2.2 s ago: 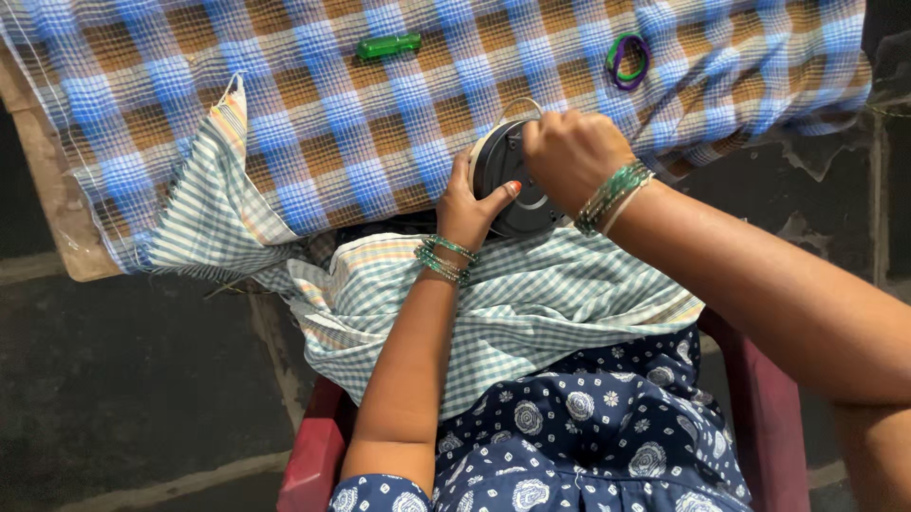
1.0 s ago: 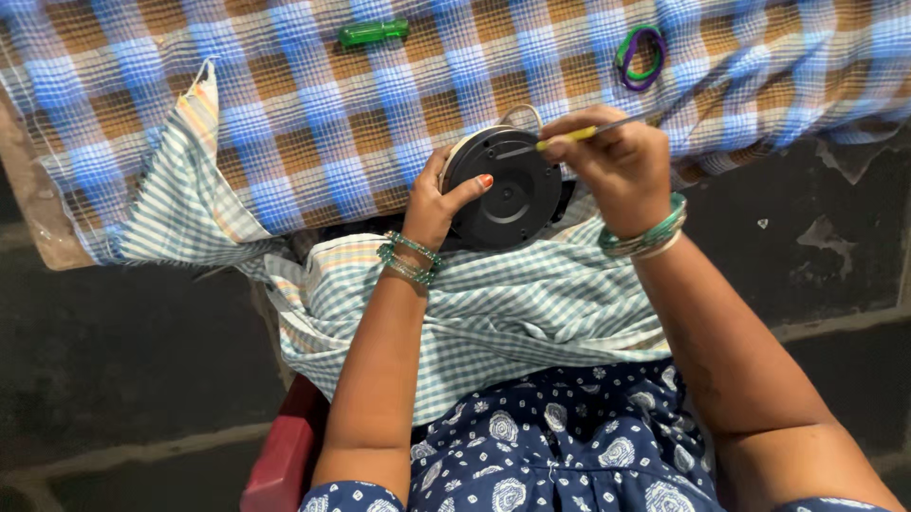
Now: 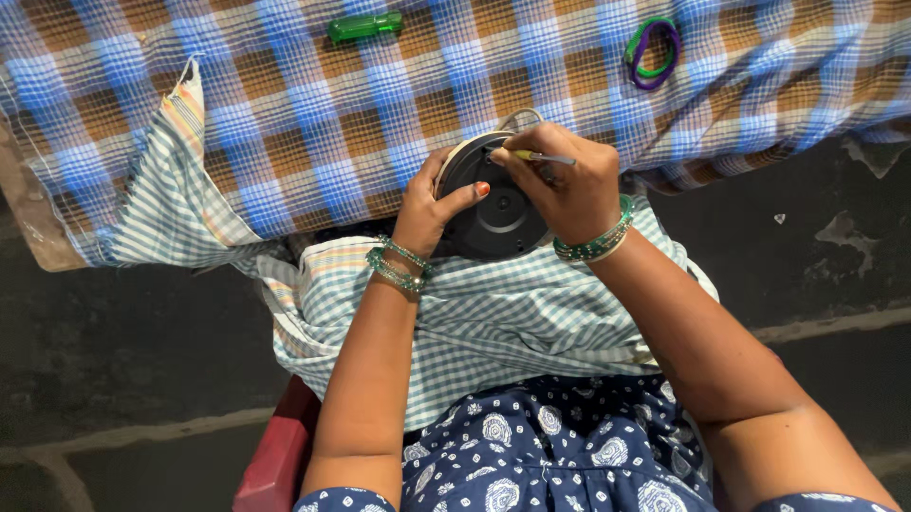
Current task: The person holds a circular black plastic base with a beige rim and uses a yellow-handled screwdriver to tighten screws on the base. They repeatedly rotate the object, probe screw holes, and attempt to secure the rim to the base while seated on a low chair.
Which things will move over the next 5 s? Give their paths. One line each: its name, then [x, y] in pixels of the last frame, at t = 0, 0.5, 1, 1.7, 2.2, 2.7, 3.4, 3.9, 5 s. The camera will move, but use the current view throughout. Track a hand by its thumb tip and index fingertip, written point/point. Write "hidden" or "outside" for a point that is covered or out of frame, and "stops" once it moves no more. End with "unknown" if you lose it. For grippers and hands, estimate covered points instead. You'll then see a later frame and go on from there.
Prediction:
yellow-handled screwdriver: [530, 155] [522, 158] [523, 158] [524, 155] [519, 163] [531, 167] [539, 155] [521, 165] [562, 169]
right hand: [494, 154]/[513, 144] [496, 163]/[514, 156] [502, 167]/[501, 148] [491, 157]/[498, 137] [503, 170]/[526, 160] [509, 178]/[510, 159] [506, 146]/[521, 141] [502, 168]/[523, 161] [556, 174]/[562, 159]

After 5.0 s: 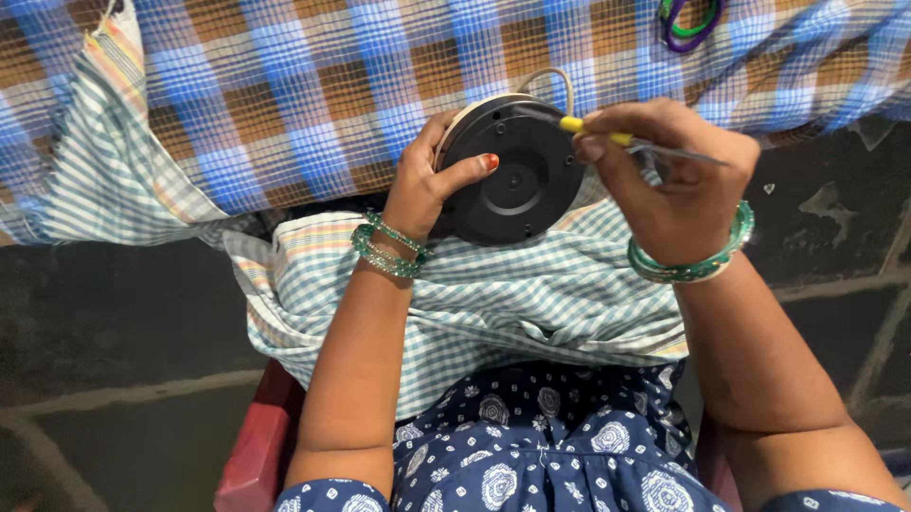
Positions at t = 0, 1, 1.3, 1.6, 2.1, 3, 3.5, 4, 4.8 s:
yellow-handled screwdriver: [598, 132] [563, 130] [561, 135] [559, 139] [556, 130] [561, 137] [559, 130] [562, 138] [546, 144]
right hand: [590, 139]/[599, 119] [551, 132]/[565, 119] [547, 134]/[564, 126] [531, 128]/[563, 134] [556, 131]/[555, 118] [544, 139]/[543, 126] [524, 115]/[564, 124] [546, 142]/[544, 124] [542, 145]/[557, 137]

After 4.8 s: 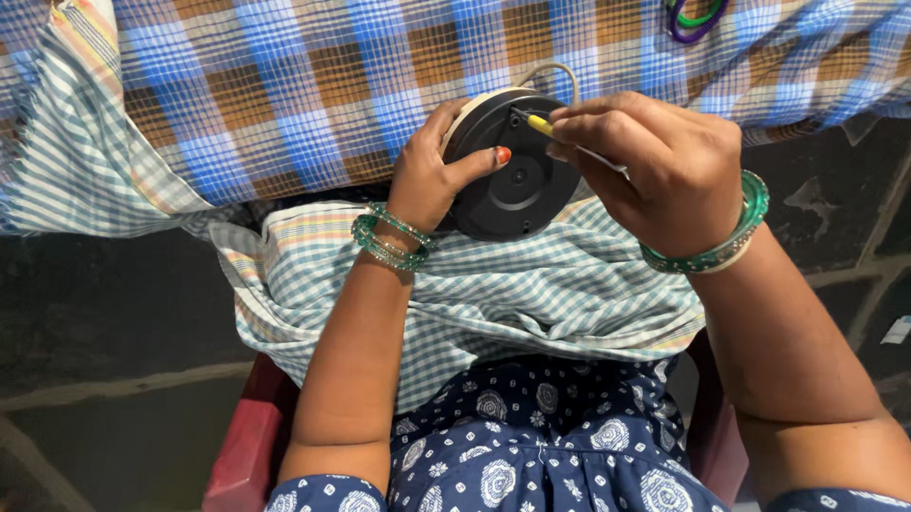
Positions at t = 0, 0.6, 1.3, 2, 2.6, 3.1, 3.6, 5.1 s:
round black plastic base with beige rim: [512, 165] [512, 164] [509, 150] [522, 150] [526, 151] [527, 154] [516, 156] [524, 156]
yellow-handled screwdriver: [558, 135] [585, 116] [613, 41] [606, 54] [606, 54] [606, 54] [607, 63] [606, 130]
left hand: [502, 158]/[482, 107] [499, 158]/[478, 106] [485, 147]/[471, 88] [494, 156]/[479, 89] [512, 165]/[489, 90] [527, 177]/[497, 103] [500, 147]/[478, 93] [519, 145]/[492, 92]
right hand: [551, 136]/[568, 128] [587, 90]/[605, 108] [623, 86]/[613, 64] [575, 148]/[570, 100] [582, 159]/[575, 98] [627, 104]/[641, 76] [618, 87]/[632, 87] [609, 142]/[604, 109]

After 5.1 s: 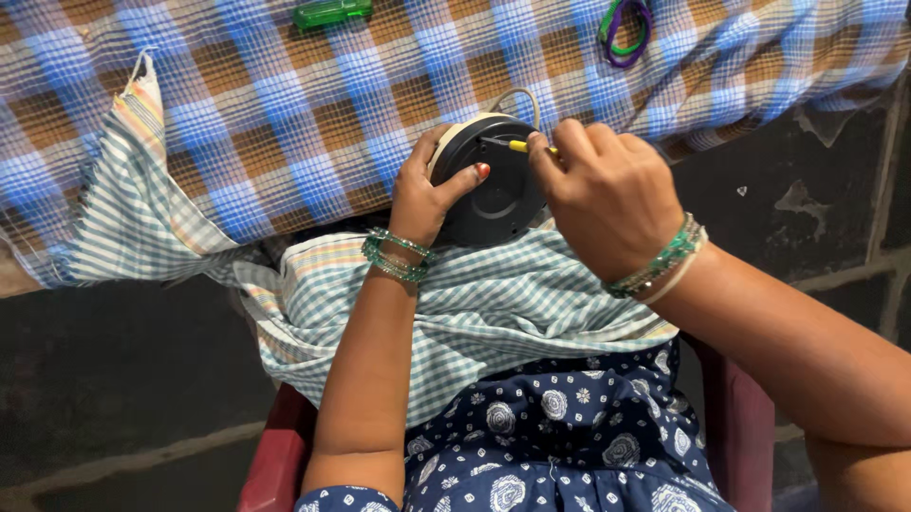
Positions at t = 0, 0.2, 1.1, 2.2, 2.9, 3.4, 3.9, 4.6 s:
round black plastic base with beige rim: [491, 179] [489, 176] [483, 176] [475, 173] [477, 182] stops
yellow-handled screwdriver: [530, 148] [511, 139] [472, 239] [553, 312] [538, 160] [549, 166] [517, 160] [516, 156]
left hand: [484, 170]/[458, 129] [483, 164]/[457, 127] [476, 163]/[448, 127] [467, 161]/[442, 124] [469, 173]/[444, 132] unknown
right hand: [546, 158]/[538, 132] [536, 155]/[540, 139] [527, 230]/[496, 232] [569, 335]/[521, 304] [567, 195]/[534, 175] [558, 170]/[554, 153] [511, 167]/[513, 147] [493, 153]/[511, 149]

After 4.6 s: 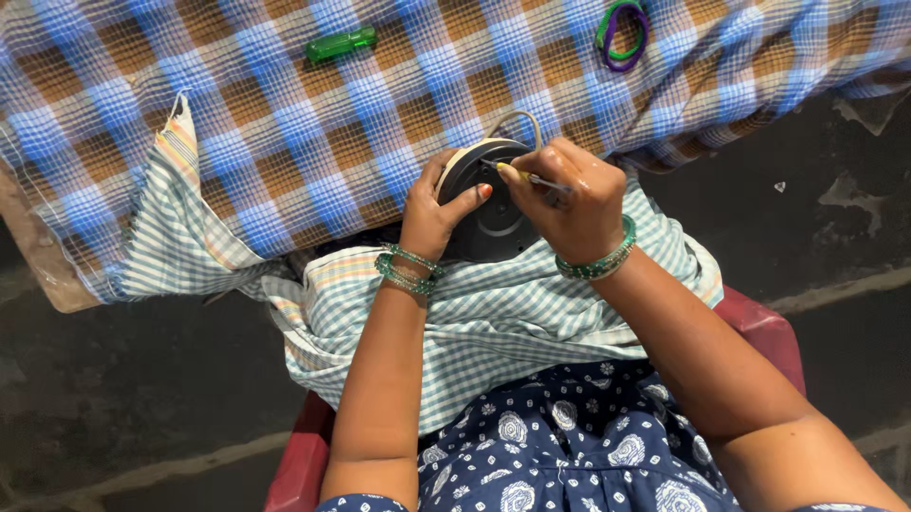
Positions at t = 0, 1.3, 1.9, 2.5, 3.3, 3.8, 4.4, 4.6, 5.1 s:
round black plastic base with beige rim: [492, 201] [491, 192] [495, 201] [492, 202] [493, 203] [491, 201] [485, 159] [489, 155] [492, 155]
yellow-handled screwdriver: [524, 175] [549, 251] [553, 198] [531, 178] [516, 180] [514, 163] [580, 121] [545, 114] [516, 102]
left hand: [487, 190]/[463, 152] [481, 186]/[461, 150] [488, 191]/[469, 154] [481, 191]/[465, 155] [483, 193]/[463, 156] [480, 187]/[464, 156] [465, 137]/[451, 107] [469, 132]/[458, 97] [478, 134]/[463, 99]
right hand: [505, 171]/[521, 166] [572, 240]/[549, 233] [601, 181]/[572, 188] [538, 181]/[539, 165] [514, 187]/[523, 172] [519, 157]/[523, 147] [610, 127]/[592, 110] [566, 112]/[557, 96] [519, 106]/[517, 88]

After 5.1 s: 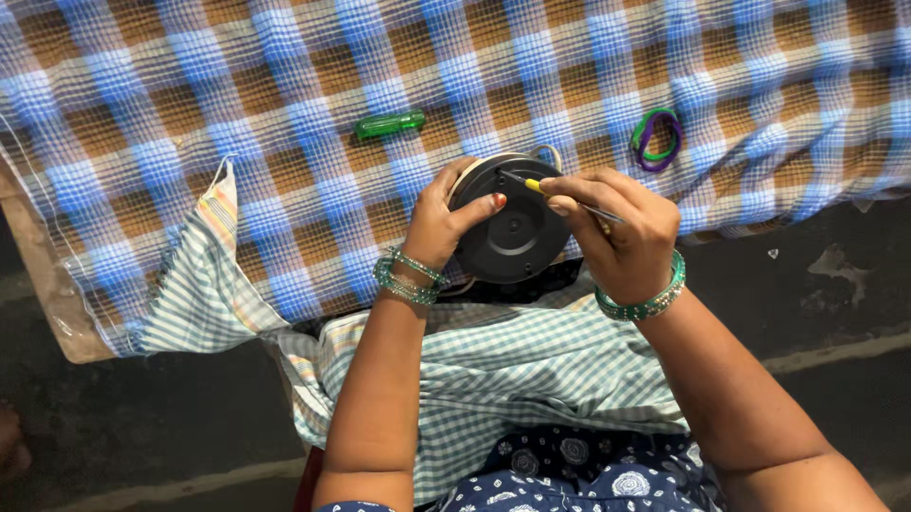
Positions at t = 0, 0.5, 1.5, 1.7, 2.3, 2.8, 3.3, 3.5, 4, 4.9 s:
round black plastic base with beige rim: [510, 219] [512, 218] [515, 219] [514, 218] [514, 217] [517, 221] [518, 218] [522, 220] [536, 202] [535, 206]
yellow-handled screwdriver: [548, 191] [546, 181] [553, 187] [546, 187] [596, 163] [572, 195] [595, 186] [595, 186] hidden hidden
left hand: [499, 201]/[485, 163] [505, 201]/[488, 162] [510, 203]/[488, 162] [512, 201]/[490, 162] [503, 200]/[488, 162] [507, 206]/[493, 165] [502, 199]/[490, 163] [499, 195]/[495, 166] [490, 188]/[495, 164] [509, 214]/[501, 180]
right hand: [550, 194]/[550, 178] [536, 177]/[544, 165] [541, 198]/[536, 175] [532, 191]/[541, 178] [578, 168]/[582, 145] [559, 194]/[558, 180] [567, 180]/[572, 148] [561, 187]/[566, 147] [584, 168]/[579, 141] [581, 190]/[588, 151]

